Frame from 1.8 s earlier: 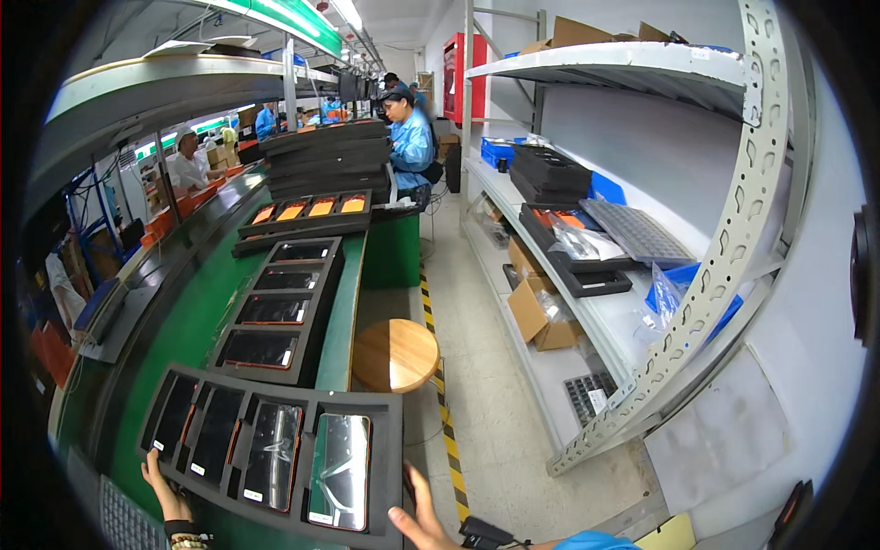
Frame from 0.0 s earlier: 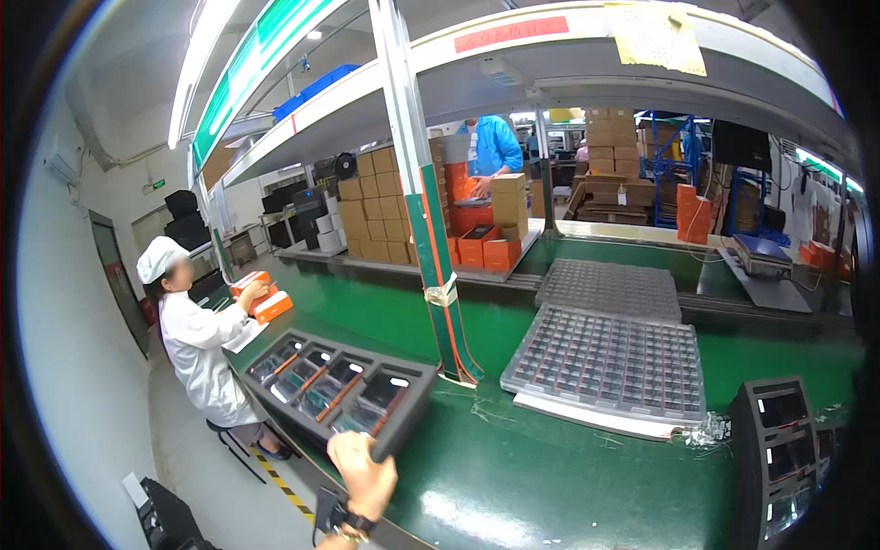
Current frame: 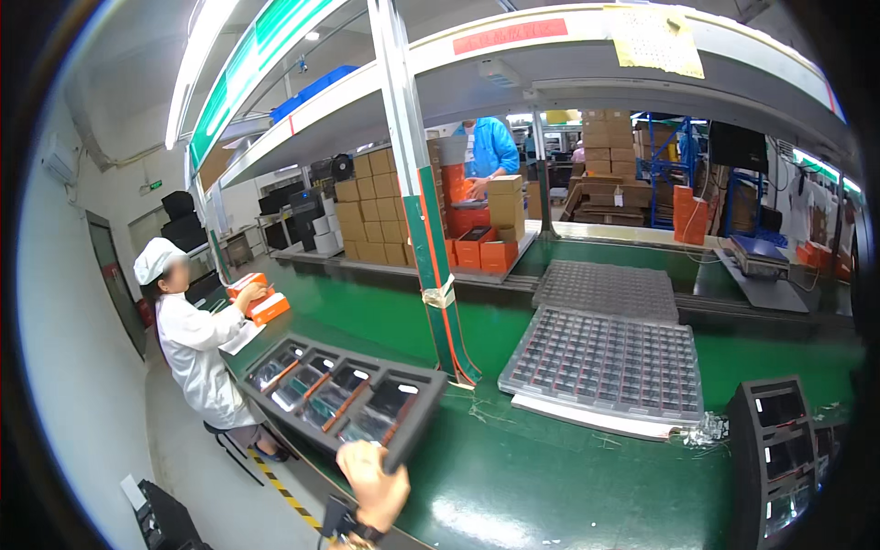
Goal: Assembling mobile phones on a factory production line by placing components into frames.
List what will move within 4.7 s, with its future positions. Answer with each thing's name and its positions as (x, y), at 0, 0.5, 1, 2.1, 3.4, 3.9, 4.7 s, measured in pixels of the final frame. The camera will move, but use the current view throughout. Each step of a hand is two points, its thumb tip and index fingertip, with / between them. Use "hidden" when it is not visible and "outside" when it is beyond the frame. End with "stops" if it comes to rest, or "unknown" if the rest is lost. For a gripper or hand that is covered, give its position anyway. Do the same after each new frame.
black foam phone tray: hidden (554, 507) (704, 527) (546, 495) stops
bunch of orange-edged smartphones: hidden hidden hidden hidden (500, 494) (498, 494) (557, 509)
left hand: (390, 464)/(385, 457) outside outside (443, 454)/(441, 442) (501, 503)/(488, 462) (503, 491)/(495, 509) (558, 494)/(560, 508)
right hand: outside (585, 549)/(558, 537) outside/(662, 544) (714, 531)/(729, 490) outside/(643, 546) stops

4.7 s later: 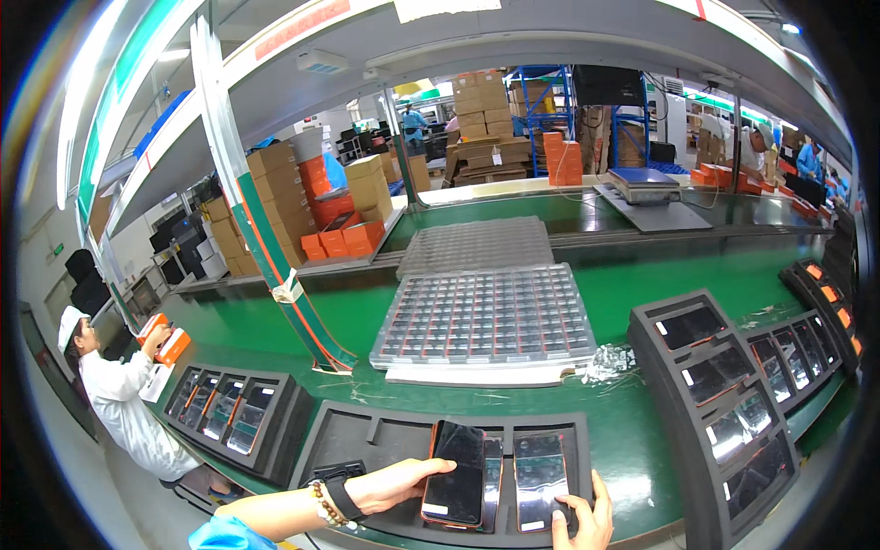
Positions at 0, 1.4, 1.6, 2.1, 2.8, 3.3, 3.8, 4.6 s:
bunch of orange-edged smartphones: (455, 474) (555, 461) (519, 454) (461, 468) (453, 476) (457, 463) (465, 458) (464, 459)
left hand: (447, 460)/(461, 473) (555, 453)/(560, 469) (521, 462)/(504, 475) (436, 496)/(430, 480) (436, 494)/(455, 453) (447, 492)/(452, 448) (450, 489)/(457, 448) (453, 488)/(457, 450)
right hand: (561, 514)/(564, 500) (584, 512)/(596, 478) (583, 512)/(592, 482) (588, 503)/(593, 473) (486, 466)/(493, 441) (414, 336)/(409, 325) (411, 329)/(413, 322) (413, 323)/(415, 320)

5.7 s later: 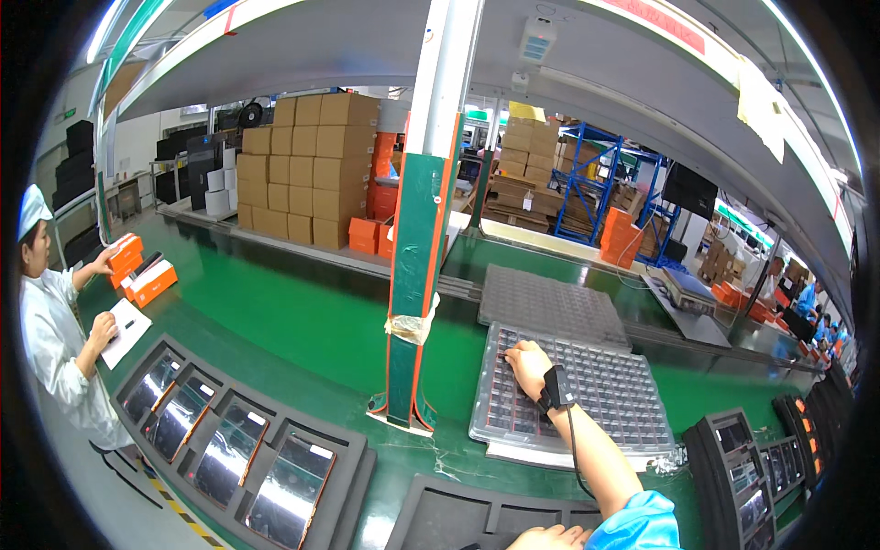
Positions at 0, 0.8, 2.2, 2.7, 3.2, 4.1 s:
right hand: (507, 359)/(508, 357) (583, 499)/(579, 492) (613, 531)/(615, 524) (607, 539)/(611, 529) outside/(604, 533) (610, 541)/(615, 535)

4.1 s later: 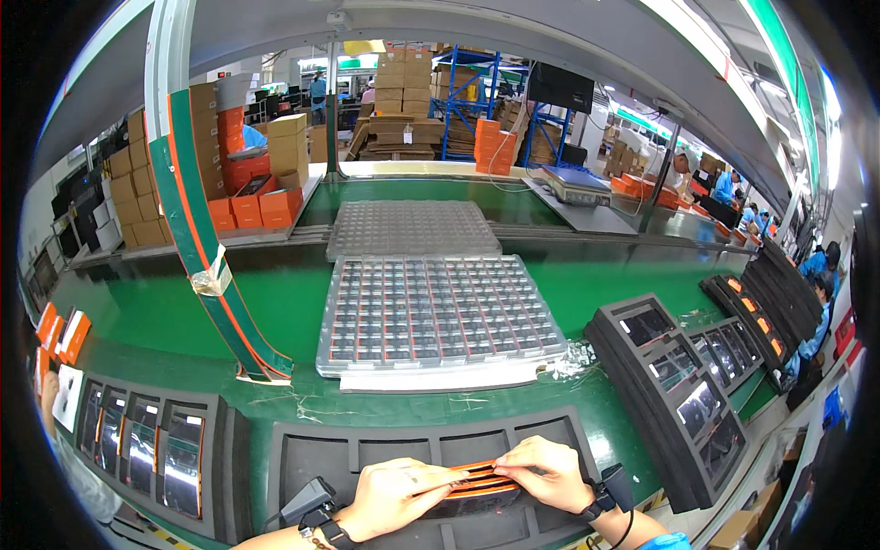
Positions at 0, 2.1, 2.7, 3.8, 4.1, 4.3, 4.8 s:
bunch of orange-edged smartphones: (470, 484) (467, 479) (468, 480) (461, 474) (459, 460) (454, 465) (404, 485)
left hand: (448, 488)/(461, 475) (446, 481)/(456, 465) (454, 489)/(458, 475) (464, 505)/(441, 453) (448, 450)/(446, 443) (426, 461)/(430, 452) (404, 485)/(390, 472)
right hand: (500, 471)/(501, 463) (483, 491)/(486, 473) (500, 479)/(503, 472) (553, 464)/(548, 448) (467, 479)/(460, 452) (470, 479)/(459, 463) (482, 490)/(492, 452)

